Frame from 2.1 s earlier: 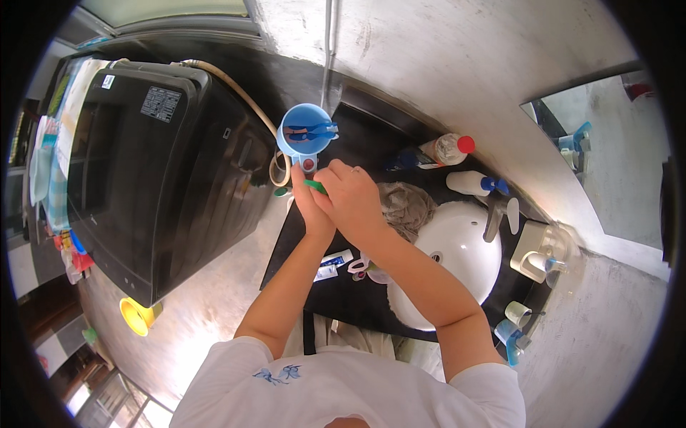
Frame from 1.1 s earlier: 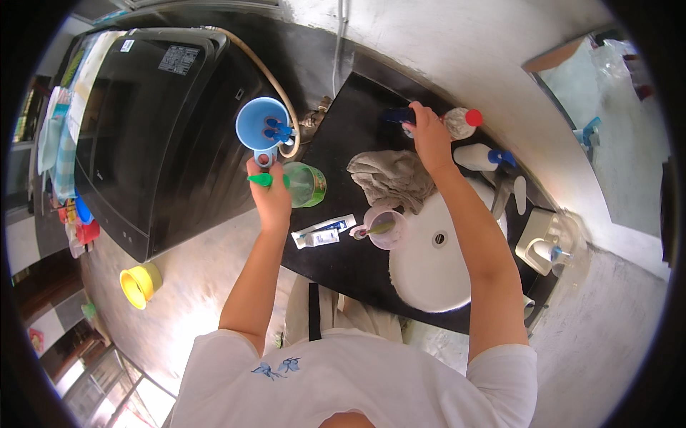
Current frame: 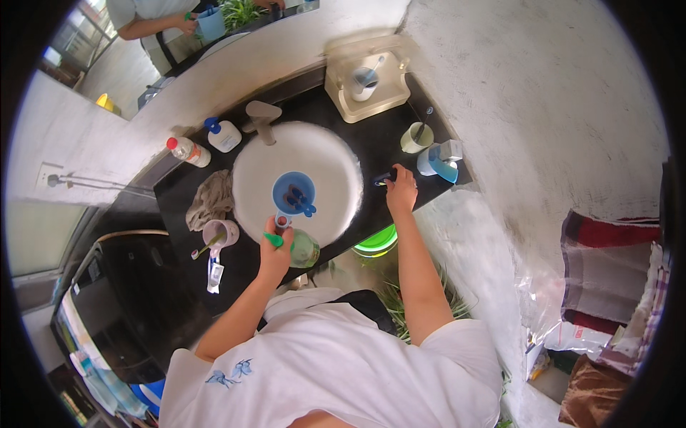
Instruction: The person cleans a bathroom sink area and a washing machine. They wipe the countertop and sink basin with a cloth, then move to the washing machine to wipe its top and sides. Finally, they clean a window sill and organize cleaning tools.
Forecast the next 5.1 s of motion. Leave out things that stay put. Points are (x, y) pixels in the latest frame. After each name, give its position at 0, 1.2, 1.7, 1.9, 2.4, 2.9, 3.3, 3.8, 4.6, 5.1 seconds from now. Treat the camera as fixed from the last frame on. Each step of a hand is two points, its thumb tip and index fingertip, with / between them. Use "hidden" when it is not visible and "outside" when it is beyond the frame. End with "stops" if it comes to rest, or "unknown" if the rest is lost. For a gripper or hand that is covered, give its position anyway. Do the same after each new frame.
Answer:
blue mug with toothbrushes: (294, 195) (144, 254) (147, 237) (161, 229) (151, 214) (291, 123) (384, 121) (381, 121) (372, 125) (372, 125)
green pump bottle: (299, 248) (173, 271) (171, 255) (181, 255) (162, 248) (265, 171) (364, 155) (373, 162) stops
gray cleaning cloth: (211, 199) (186, 199) (196, 210) (209, 204) (208, 203) (208, 203) (208, 203) (208, 203) (208, 203) (221, 195)
clear bottle with red cap: (190, 152) (190, 152) (190, 152) (190, 152) (189, 151) (370, 128) (408, 145) (401, 152) stops
white bottle with blue pump: (223, 135) (223, 135) (223, 135) (223, 135) (223, 135) (223, 135) (223, 135) (223, 135) (223, 135) (200, 148)
left hand: (290, 231)/(287, 223) (165, 271)/(162, 270) (165, 254)/(163, 252) (178, 249)/(175, 246) (158, 242)/(155, 237) (276, 157)/(271, 150) (370, 141)/(367, 134) (386, 155)/(374, 136) (234, 169)/(214, 156) (207, 155)/(193, 142)
right hand: (388, 181)/(395, 167) (193, 206)/(177, 196) (210, 213)/(194, 211) (228, 206)/(209, 198) (182, 162)/(193, 135) (359, 135)/(386, 113) (398, 149)/(419, 137) (392, 156)/(412, 141) (364, 170)/(361, 149) (224, 194)/(222, 186)

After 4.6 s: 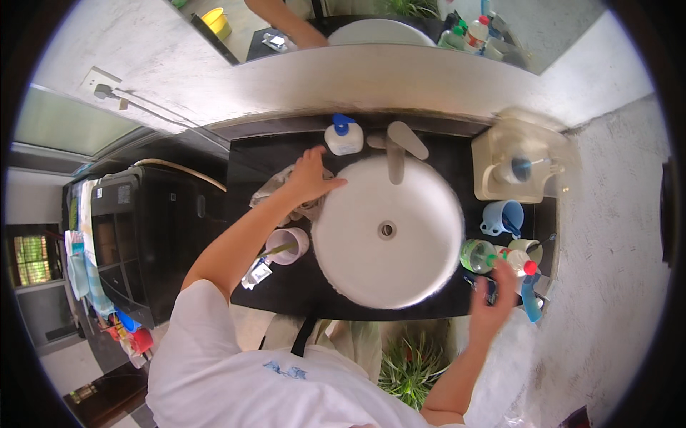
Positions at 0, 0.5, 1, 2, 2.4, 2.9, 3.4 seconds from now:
gray cleaning cloth: (281, 190) (308, 192) (273, 161) (244, 214) (196, 210) (187, 232) (182, 196)
white bottle with blue pump: (344, 137) (315, 138) (217, 179) (177, 219) (177, 234) (148, 237) (151, 228)
left hand: (340, 181)/(323, 150) (319, 151)/(308, 125) (221, 194)/(203, 175) (182, 223)/(168, 219) (188, 242)/(169, 230) (165, 240)/(139, 239) (167, 242)/(140, 223)
right hand: (482, 282)/(495, 262) (311, 192)/(313, 182) (262, 192)/(257, 178) (233, 199)/(229, 196) (187, 204)/(190, 201) (171, 186)/(159, 202) (168, 191)/(165, 198)

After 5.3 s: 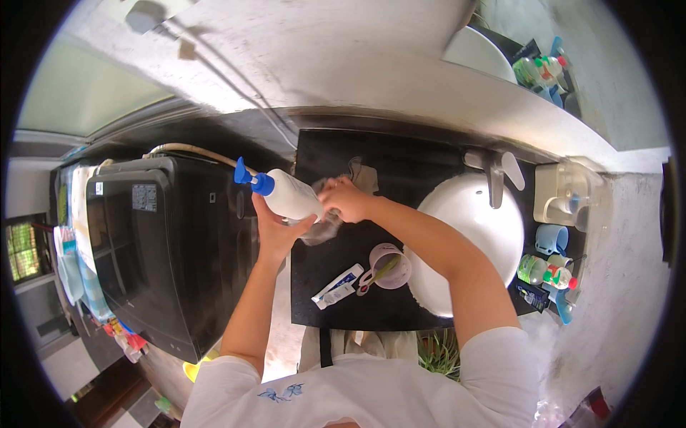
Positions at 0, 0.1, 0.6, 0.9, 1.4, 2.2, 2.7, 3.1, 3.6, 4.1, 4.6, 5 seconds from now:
green pump bottle: (533, 269) (533, 269) (533, 269) (533, 269) (533, 269) (533, 269) (533, 269) (533, 269) (535, 269) (458, 219) (364, 145) (380, 145)
gray cleaning cloth: (338, 201) (366, 208) (432, 179) (467, 172) (472, 196) (416, 294) (411, 301) (414, 313) stops
clear bottle with red cap: (558, 277) (558, 277) (558, 277) (558, 277) (558, 277) (558, 277) (558, 277) (558, 277) (557, 275) (546, 262) (422, 144) (429, 141)
white bottle with blue pump: (287, 195) (322, 182) (426, 153) (449, 156) (456, 157) stops
left hand: (313, 219)/(272, 180) (342, 207)/(302, 164) (423, 178)/(407, 127) (438, 178)/(439, 132) (443, 173)/(441, 136) (326, 298)/(317, 277) (401, 326)/(410, 314) (530, 281)/(541, 260) (541, 272)/(543, 267) (468, 217)/(468, 207) (365, 135)/(363, 129) (388, 138)/(377, 123)
right hand: (338, 217)/(326, 219) (375, 213)/(370, 217) (448, 185)/(446, 180) (477, 182)/(477, 177) (491, 207)/(488, 198) (398, 321)/(394, 299) (398, 332)/(394, 323) (546, 303)/(562, 298) (560, 277)/(569, 270) (547, 270)/(560, 251) (422, 143)/(435, 125) (457, 178)/(490, 155)

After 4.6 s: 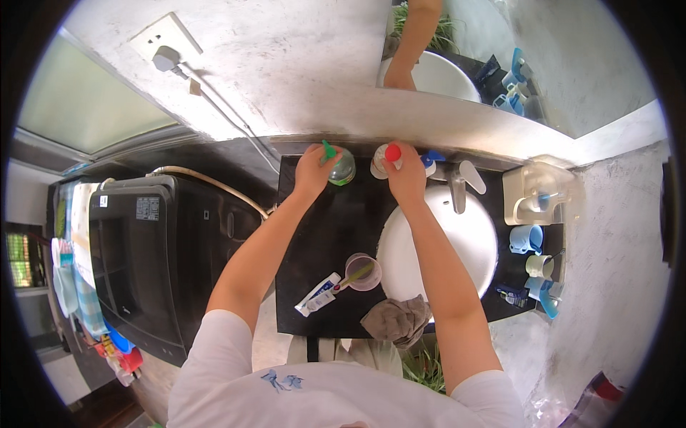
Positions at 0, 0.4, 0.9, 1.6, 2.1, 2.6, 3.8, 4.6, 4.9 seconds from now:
blue mug with toothbrushes: (525, 239) (525, 239) (525, 239) (525, 239) (525, 239) (525, 239) (369, 208) (312, 195) (312, 195)
green pump bottle: (339, 165) (353, 166) (359, 164) stops
dark squeeze tube: (512, 296) (512, 296) (508, 295) (476, 258) (341, 185) (344, 185) (311, 174) (300, 164) (300, 164)
small dark blue bottle: hidden hidden (507, 288) (451, 235) (320, 164) (309, 159) (318, 150) stops
pink mug with toothbrush: (362, 272) (362, 272) (362, 272) (362, 272) (362, 272) (362, 272) (362, 272) (362, 269) (364, 244)
left hand: (338, 156)/(337, 151) (360, 158)/(350, 147) (489, 289)/(505, 258) (452, 251)/(457, 232) (327, 174)/(316, 156) (308, 171)/(300, 148) (296, 173)/(293, 167) (301, 249)/(288, 233) (322, 310)/(319, 284)
right hand: (386, 159)/(396, 143) (418, 186)/(445, 163) (506, 304)/(522, 299) (483, 265)/(484, 259) (353, 186)/(352, 180) (384, 200)/(391, 181) (395, 223)/(391, 229) (378, 272)/(374, 250) (386, 250)/(379, 228)

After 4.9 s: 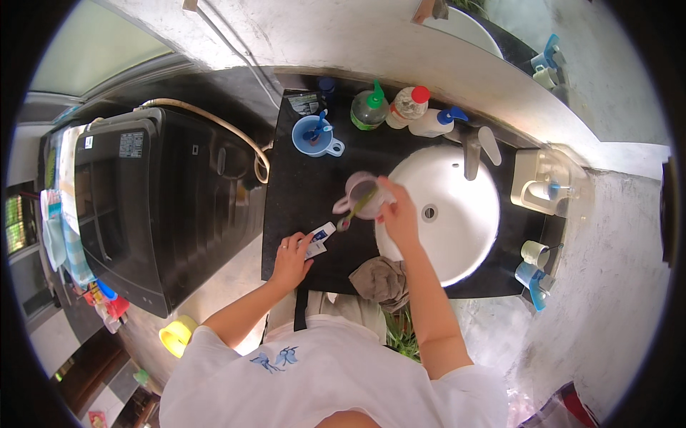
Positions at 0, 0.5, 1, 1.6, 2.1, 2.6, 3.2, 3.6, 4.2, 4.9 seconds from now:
gray cleaning cloth: (381, 282) (381, 282) (384, 277) (304, 245) (386, 282) (407, 255) (434, 228) (422, 213) (368, 269) (468, 285)
pink mug with toothbrush: (366, 196) (382, 146) stops
blue and white toothpaste tube: (319, 235) (341, 178) (343, 177) (337, 173) stops
small white tube: (315, 249) (320, 215) (325, 177) (318, 180) stops
left hand: (311, 261)/(310, 233) (322, 187)/(339, 167) (319, 195)/(321, 167) (317, 268)/(309, 245) (383, 310)/(392, 286) (397, 261)/(413, 253) (411, 223)/(431, 218) (408, 214)/(422, 208) (356, 282)/(373, 274) (456, 300)/(473, 292)
right hand: (387, 205)/(383, 181) (400, 152)/(400, 133) (391, 282)/(396, 267) (299, 270)/(293, 256) (381, 300)/(383, 292) (418, 269)/(423, 253) (441, 236)/(449, 225) (431, 224)/(433, 213) (382, 283)/(383, 276) (480, 295)/(482, 289)

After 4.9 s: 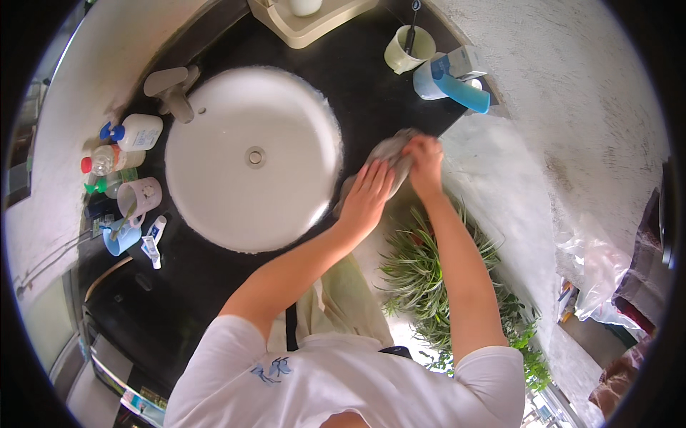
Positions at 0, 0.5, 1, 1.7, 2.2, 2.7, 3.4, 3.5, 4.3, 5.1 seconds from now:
gray cleaning cloth: (388, 164) (337, 209) (243, 286) (236, 381) (273, 403) (283, 415) (248, 395) (247, 381) hidden (286, 178)
left hand: (381, 198)/(390, 171) (326, 247)/(338, 230) (251, 310)/(238, 295) (245, 369)/(244, 361) (264, 386)/(267, 381) (279, 425)/(275, 415) (273, 404)/(265, 389) (270, 386)/(261, 374) (276, 191)/(268, 192) (283, 200)/(273, 176)
right hand: (414, 161)/(406, 153) (359, 226)/(347, 215) (270, 292)/(251, 290) (240, 374)/(234, 378) (284, 425)/outside (268, 411)/(272, 412) (237, 402)/(231, 394) (225, 385)/(220, 376) (245, 164)/(254, 165) (179, 82)/(165, 64)

